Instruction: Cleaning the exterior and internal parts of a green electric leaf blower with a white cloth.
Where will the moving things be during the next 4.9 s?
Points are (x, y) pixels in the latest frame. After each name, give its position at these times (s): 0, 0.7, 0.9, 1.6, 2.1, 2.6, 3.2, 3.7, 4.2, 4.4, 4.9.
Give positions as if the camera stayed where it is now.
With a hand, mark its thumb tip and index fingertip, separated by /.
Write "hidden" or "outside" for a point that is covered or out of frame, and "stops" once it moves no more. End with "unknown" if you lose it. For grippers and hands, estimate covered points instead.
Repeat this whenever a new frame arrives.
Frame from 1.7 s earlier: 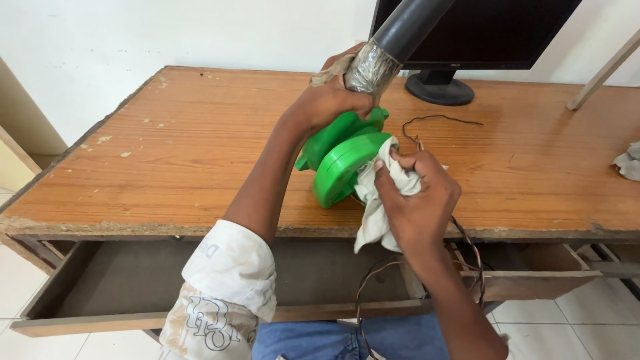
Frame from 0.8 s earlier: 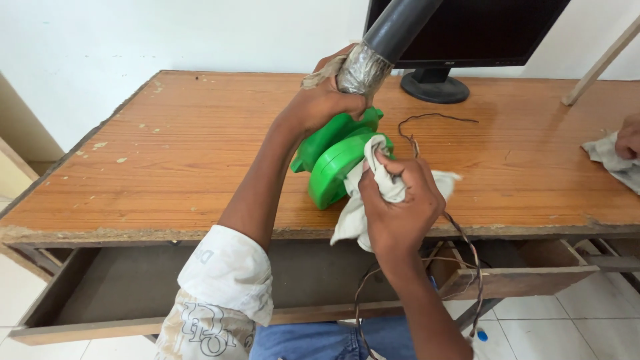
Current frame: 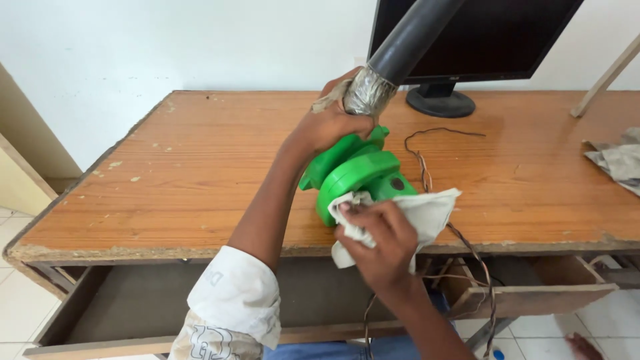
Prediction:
white cleaning cloth: (385, 218) (392, 210) (394, 195) (386, 211) (381, 211) (382, 214) (371, 213) (381, 218) (385, 216) (378, 218) (377, 216)
left hand: (369, 128)/(380, 88) (366, 129)/(371, 79) (367, 129)/(375, 81) (365, 129)/(367, 71) (367, 126)/(363, 67) (365, 127)/(361, 67) (367, 130)/(363, 68) (366, 128)/(363, 67) (369, 125)/(366, 66) (367, 127)/(362, 65) (369, 125)/(368, 62)
right hand: (346, 217)/(357, 206) (340, 227)/(353, 216) (355, 198)/(368, 186) (344, 220)/(351, 204) (344, 217)/(354, 203) (342, 225)/(352, 214) (353, 204)/(374, 203) (334, 229)/(345, 217) (332, 231)/(342, 222) (344, 214)/(358, 206) (348, 209)/(362, 199)

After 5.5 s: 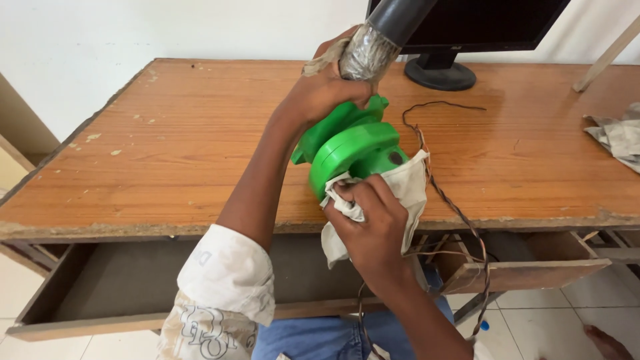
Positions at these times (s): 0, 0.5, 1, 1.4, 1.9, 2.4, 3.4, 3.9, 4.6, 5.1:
white cleaning cloth: (373, 198) (369, 200) (363, 196) (365, 196) (382, 185) (406, 165) (410, 154) (410, 159) (407, 162) (400, 169)
left hand: (367, 94)/(378, 34) (360, 93)/(357, 22) (364, 97)/(377, 32) (361, 100)/(367, 33) (362, 95)/(365, 31) (364, 94)/(370, 29) (365, 93)/(369, 28) (363, 98)/(364, 33) (364, 98)/(375, 49) (366, 98)/(369, 32)
right hand: (332, 202)/(343, 190) (327, 202)/(339, 190) (343, 183)/(356, 176) (339, 191)/(357, 182) (375, 162)/(393, 158) (394, 142)/(415, 139) (399, 123)/(400, 116) (394, 129)/(397, 110) (393, 136)/(393, 117) (400, 136)/(395, 120)

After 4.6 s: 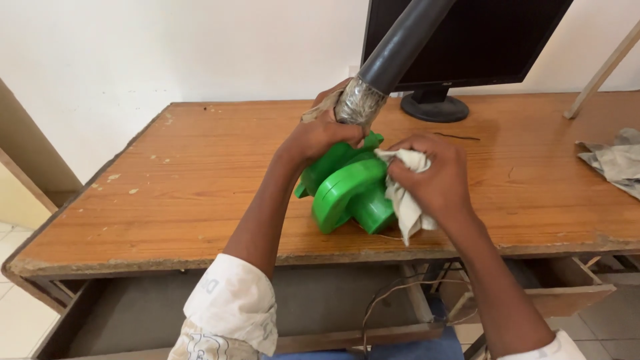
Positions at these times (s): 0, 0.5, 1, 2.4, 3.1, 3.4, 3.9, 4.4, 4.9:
white cleaning cloth: (403, 192) (397, 198) (389, 207) (370, 223) (371, 223) (368, 222) (373, 224) (368, 228) (366, 231)
left hand: (361, 135)/(370, 92) (363, 135)/(364, 78) (363, 132)/(362, 76) (363, 137)/(375, 87) (365, 133)/(373, 80) (364, 134)/(372, 78) (364, 131)/(367, 75) (364, 136)/(369, 79) (365, 136)/(375, 83)
right hand: (389, 168)/(388, 152) (395, 168)/(390, 154) (371, 193)/(370, 178) (345, 237)/(336, 216) (347, 240)/(336, 225) (350, 223)/(347, 211) (347, 238)/(340, 220) (339, 245)/(332, 228) (327, 235)/(343, 225)

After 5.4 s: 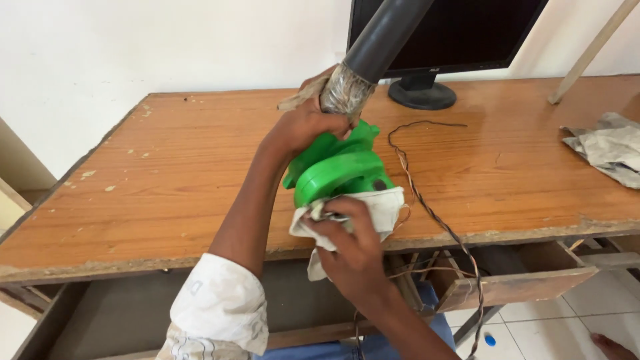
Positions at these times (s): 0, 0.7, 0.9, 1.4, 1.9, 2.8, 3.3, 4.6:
white cleaning cloth: (348, 220) (336, 212) (340, 230) (330, 226) (338, 230) (339, 227) (329, 232) (390, 189)
left hand: (345, 125)/(349, 64) (347, 131)/(356, 73) (346, 130)/(357, 75) (340, 128)/(345, 64) (343, 128)/(358, 74) (337, 127)/(331, 68) (338, 128)/(338, 70) (331, 124)/(348, 84)
right hand: (321, 242)/(309, 222) (330, 204)/(334, 195) (315, 256)/(300, 235) (300, 231)/(303, 224) (311, 240)/(325, 229) (300, 241)/(310, 230) (289, 247)/(302, 239) (364, 179)/(375, 138)

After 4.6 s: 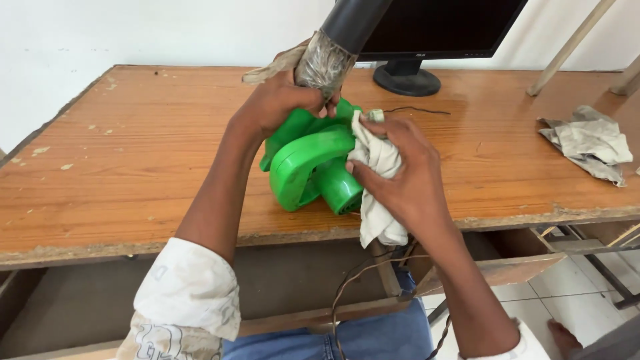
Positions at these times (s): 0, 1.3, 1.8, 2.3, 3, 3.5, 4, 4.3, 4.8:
green electric leaf blower: (314, 143) (305, 145) (310, 144) (295, 147) (290, 147) (305, 147) (305, 155) (308, 148) (311, 148)
white cleaning cloth: (378, 175) (351, 164) (364, 164) (350, 189) (350, 179) (362, 164) (346, 159) (341, 187) (336, 205)
left hand: (319, 105)/(338, 64) (313, 113)/(336, 77) (321, 116)/(315, 57) (305, 116)/(310, 54) (304, 85)/(310, 42) (303, 81)/(311, 41) (335, 68)/(312, 45) (339, 75)/(323, 50) (331, 77)/(319, 59)
right hand: (351, 165)/(365, 121) (350, 161)/(332, 125) (348, 126)/(353, 104) (333, 155)/(338, 120) (332, 122)/(347, 114) (348, 123)/(357, 111) (342, 186)/(335, 145) (333, 211)/(332, 171) (328, 228)/(326, 193)

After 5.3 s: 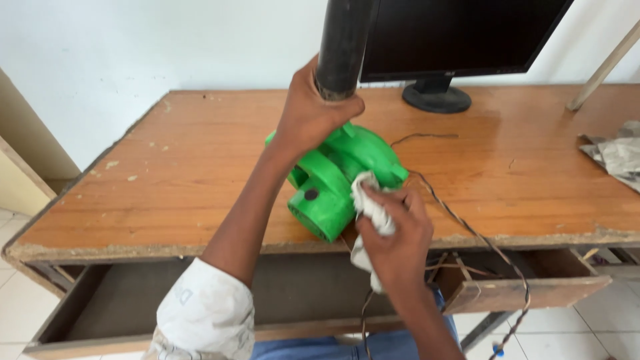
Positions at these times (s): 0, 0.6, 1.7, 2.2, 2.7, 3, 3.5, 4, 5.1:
white cleaning cloth: (370, 215) (370, 216) (355, 240) (361, 228) (357, 236) (356, 237) (360, 233) (363, 227) (364, 237)
right hand: (364, 219)/(366, 186) (364, 219)/(368, 188) (351, 249)/(351, 209) (362, 237)/(364, 195) (359, 260)/(354, 218) (360, 262)/(354, 223) (367, 250)/(361, 207) (372, 241)/(364, 198) (372, 254)/(365, 211)

